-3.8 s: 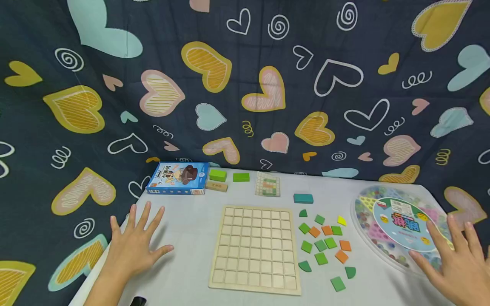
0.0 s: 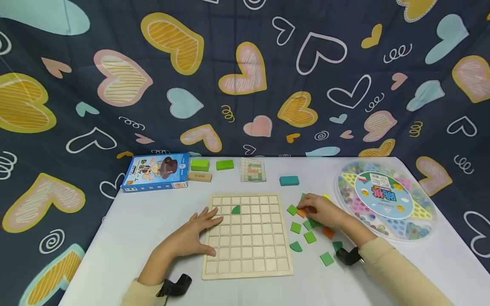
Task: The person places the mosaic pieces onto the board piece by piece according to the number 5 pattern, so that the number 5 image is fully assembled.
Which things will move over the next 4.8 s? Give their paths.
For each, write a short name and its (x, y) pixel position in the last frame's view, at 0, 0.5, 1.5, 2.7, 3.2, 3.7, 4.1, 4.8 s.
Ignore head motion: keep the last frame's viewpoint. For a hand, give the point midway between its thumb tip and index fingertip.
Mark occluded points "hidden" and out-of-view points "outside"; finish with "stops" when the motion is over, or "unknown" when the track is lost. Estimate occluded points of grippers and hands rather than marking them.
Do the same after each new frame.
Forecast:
orange square tile: (302, 212) (273, 214) (235, 219) stops
orange square tile: (314, 211) (314, 211) (314, 211) (313, 205) (240, 227) (235, 229) stops
right hand: (297, 212) (271, 215) (232, 220) (306, 207) (237, 227) (231, 231) (260, 217) (327, 220)

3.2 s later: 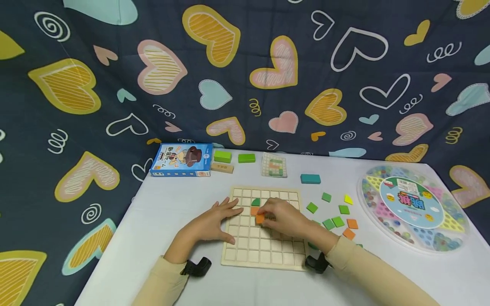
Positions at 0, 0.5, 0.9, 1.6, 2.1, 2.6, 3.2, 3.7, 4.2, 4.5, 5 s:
orange square tile: (352, 224) (352, 224) (352, 224) (352, 221) (277, 220) (266, 222) stops
orange square tile: (348, 234) (348, 234) (348, 234) (348, 234) (348, 234) (348, 234) (349, 233) (347, 231) (287, 221) (276, 222) (277, 223)
right hand: (258, 219) (251, 223) (280, 211) (348, 221) (275, 220) (262, 223) (344, 231) (343, 232) (284, 221) (272, 223) (299, 207)

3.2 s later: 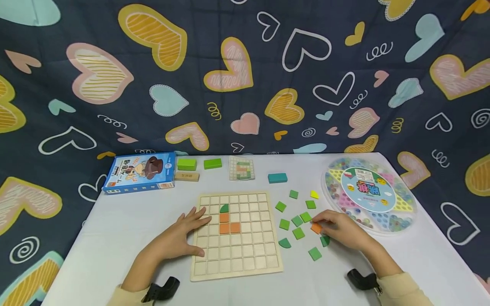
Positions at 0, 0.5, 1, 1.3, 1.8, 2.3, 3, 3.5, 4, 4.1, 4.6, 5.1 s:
orange square tile: (316, 228) (315, 226) (256, 224) (246, 226) stops
light green square tile: (280, 206) (280, 206) (280, 206) (280, 206) (280, 206) (271, 202) (234, 208) stops
green square tile: (293, 194) (293, 194) (293, 194) (293, 194) (293, 194) (293, 194) (293, 194) (294, 194) (247, 206) stops
right hand: (311, 226) (311, 228) (253, 225) (241, 228) (267, 208) (265, 205) (230, 208) (288, 195) (241, 207) (238, 209) (260, 200) (306, 204)

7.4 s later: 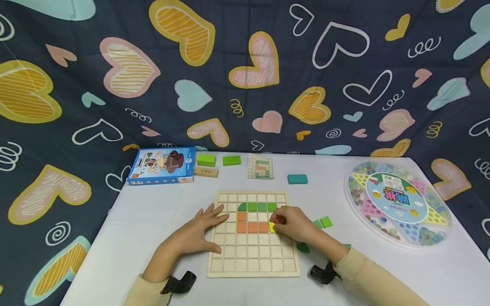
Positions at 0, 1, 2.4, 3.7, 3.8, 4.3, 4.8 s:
light green square tile: (326, 222) (326, 221) (275, 238) stops
green square tile: (318, 224) (318, 224) (318, 224) (278, 249) stops
right hand: (269, 226) (323, 220) (273, 238) (276, 250) (274, 252) (326, 243) (337, 248)

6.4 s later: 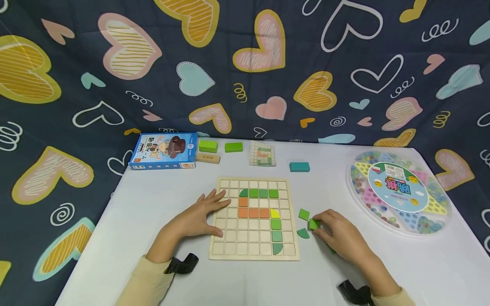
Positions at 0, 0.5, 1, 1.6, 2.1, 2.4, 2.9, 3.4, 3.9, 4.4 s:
light green square tile: (313, 224) (268, 248) stops
light green square tile: (304, 214) (304, 214) (292, 222) (278, 232) (254, 249) stops
dark green quarter-circle tile: (302, 233) (302, 233) (302, 233) (302, 233) (302, 233) (302, 233) (303, 234) (276, 238) (243, 247) (243, 248)
right hand: (308, 228) (264, 250) (281, 228) (274, 233) (248, 250) (259, 244) (301, 234) (274, 241) (241, 251) (248, 248)

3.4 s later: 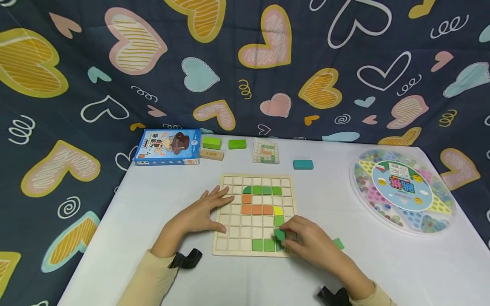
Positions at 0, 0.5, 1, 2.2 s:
dark green quarter-circle tile: (279, 235) (246, 244) stops
right hand: (277, 238) (244, 247) (251, 244) unknown

